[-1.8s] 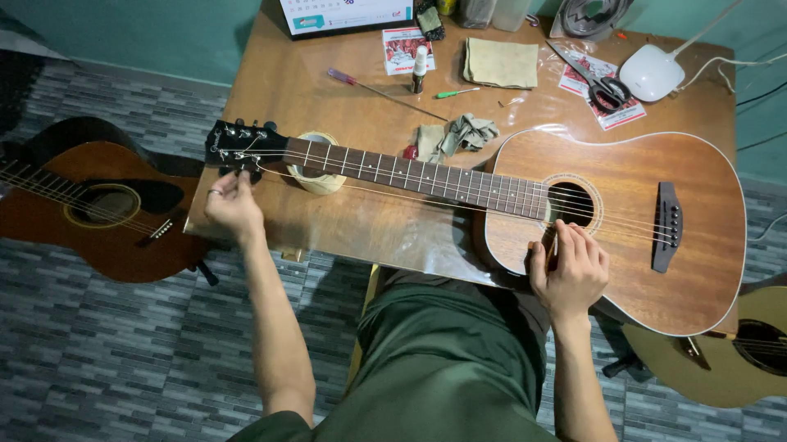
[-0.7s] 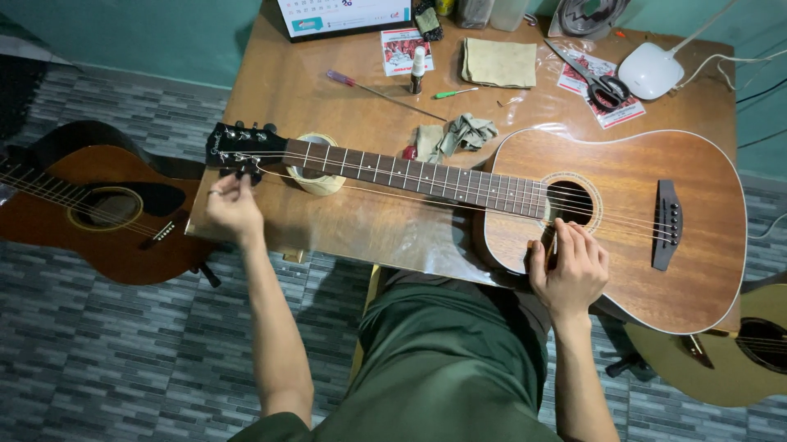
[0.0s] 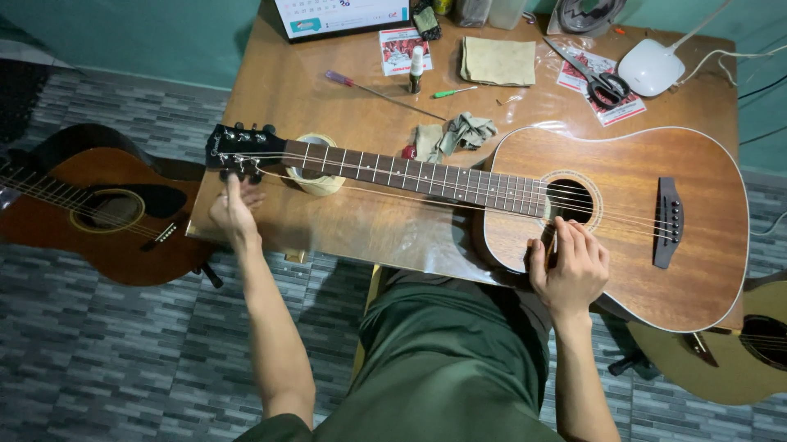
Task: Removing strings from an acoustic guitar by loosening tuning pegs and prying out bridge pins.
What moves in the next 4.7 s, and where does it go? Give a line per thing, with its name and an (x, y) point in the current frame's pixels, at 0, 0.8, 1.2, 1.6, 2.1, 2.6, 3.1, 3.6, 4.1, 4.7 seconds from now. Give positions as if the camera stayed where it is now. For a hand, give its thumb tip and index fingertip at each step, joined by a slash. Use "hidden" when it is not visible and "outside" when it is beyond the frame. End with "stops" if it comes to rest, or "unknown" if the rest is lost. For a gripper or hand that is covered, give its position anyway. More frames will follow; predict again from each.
left hand: (232, 175)/(246, 182) (248, 175)/(240, 178) (227, 170)/(248, 181) (221, 178)/(248, 182) (236, 176)/(245, 183) (233, 174)/(239, 179) (226, 171)/(246, 181) (253, 174)/(239, 180) (249, 175)/(241, 179) (227, 171)/(240, 180)

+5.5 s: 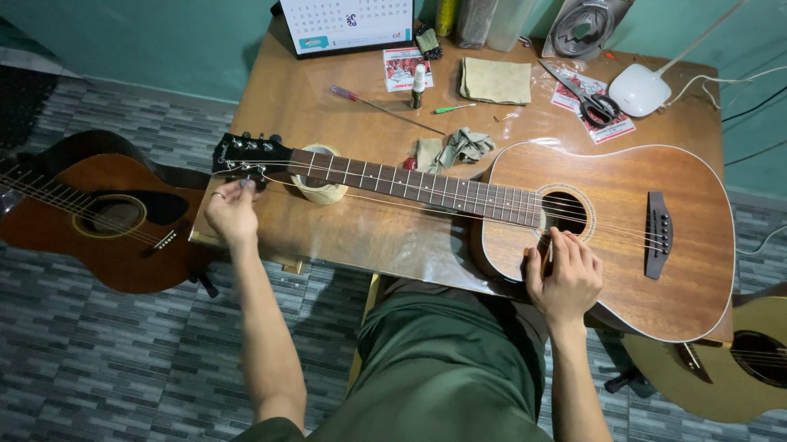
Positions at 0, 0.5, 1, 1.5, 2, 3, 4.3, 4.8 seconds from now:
left hand: (254, 181)/(243, 183) (247, 179)/(244, 182) (253, 184)/(241, 180) (242, 179)/(245, 184) (247, 183)/(248, 186) (254, 184)/(259, 192) (538, 235)/(512, 183) (501, 215)/(486, 178)

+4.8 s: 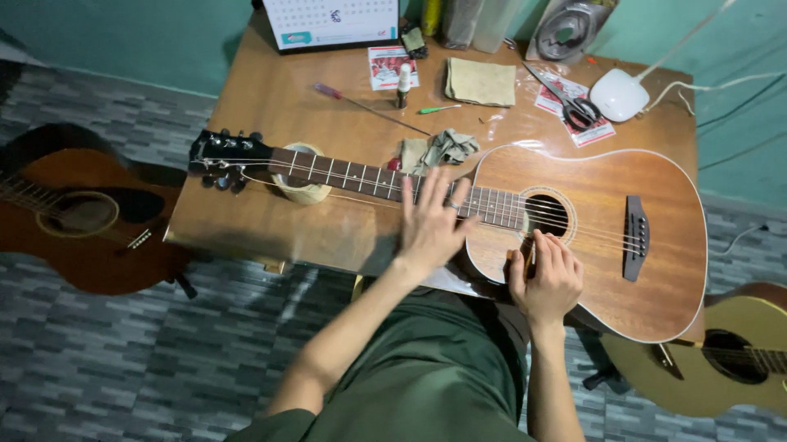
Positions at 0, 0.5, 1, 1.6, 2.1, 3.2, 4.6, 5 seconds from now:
left hand: (484, 219)/(469, 181) (385, 179)/(353, 160) (384, 179)/(354, 162) (384, 179)/(353, 162) (382, 179)/(354, 161) (391, 172)/(361, 156) (563, 269)/(561, 222) (470, 189)/(427, 146)

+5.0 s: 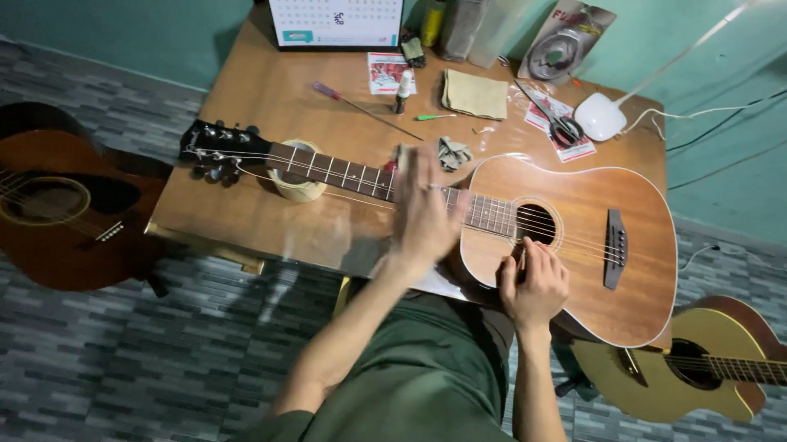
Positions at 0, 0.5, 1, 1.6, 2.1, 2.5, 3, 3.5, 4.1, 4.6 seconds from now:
left hand: (472, 191)/(436, 146) (440, 194)/(419, 173) (439, 196)/(419, 174) (440, 199)/(421, 173) (438, 202)/(427, 178) (294, 182)/(284, 164) (192, 192)/(140, 196) (490, 276)/(493, 222) (501, 280)/(500, 236) (503, 282)/(499, 237)
right hand: (510, 258)/(526, 240) (510, 258)/(526, 238) (510, 259)/(527, 239) (511, 258)/(528, 238) (511, 258)/(528, 238) (509, 257)/(527, 240) (510, 258)/(527, 240) (510, 258)/(527, 239) (511, 257)/(528, 239) (627, 267)/(657, 267)

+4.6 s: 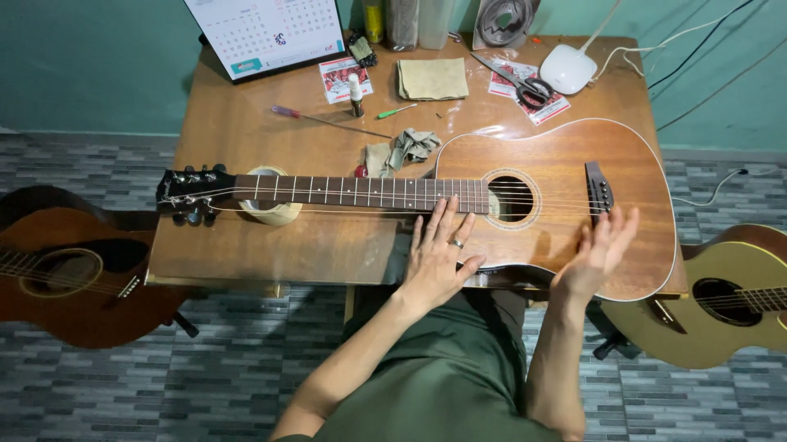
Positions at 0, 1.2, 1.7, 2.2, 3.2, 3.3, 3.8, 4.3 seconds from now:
left hand: (485, 260)/(473, 216) (524, 260)/(522, 223) (234, 221)/(216, 218) (175, 219)/(155, 217) (177, 216)/(176, 217) (180, 215)/(174, 217) (189, 217)/(185, 216) (174, 218)/(171, 220)
right hand: (607, 219)/(640, 212) (511, 212)/(538, 203) (509, 220)/(516, 213) (505, 222)/(510, 215) stops

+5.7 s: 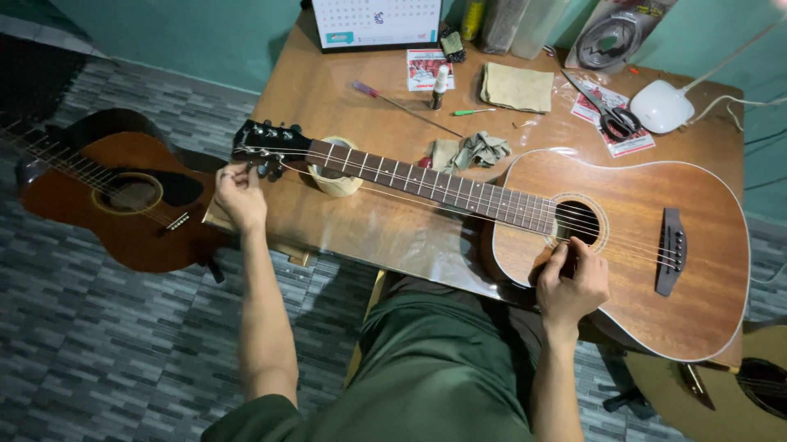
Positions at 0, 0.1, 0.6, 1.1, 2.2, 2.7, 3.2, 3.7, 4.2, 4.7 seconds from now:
left hand: (255, 167)/(246, 165) (253, 172)/(245, 165) (249, 162)/(253, 170) (257, 168)/(248, 171) (237, 162)/(255, 171) (242, 158)/(256, 173) (244, 156)/(255, 172) (248, 161)/(257, 175) (259, 167)/(248, 170) (258, 168)/(250, 167)
right hand: (566, 244)/(571, 239) (566, 245)/(571, 240) (566, 244)/(573, 240) (567, 245)/(572, 239) (531, 252)/(562, 227) (453, 251)/(479, 216) (546, 246)/(582, 232) (545, 247)/(575, 230) (542, 247)/(568, 234) (544, 248)/(568, 234)

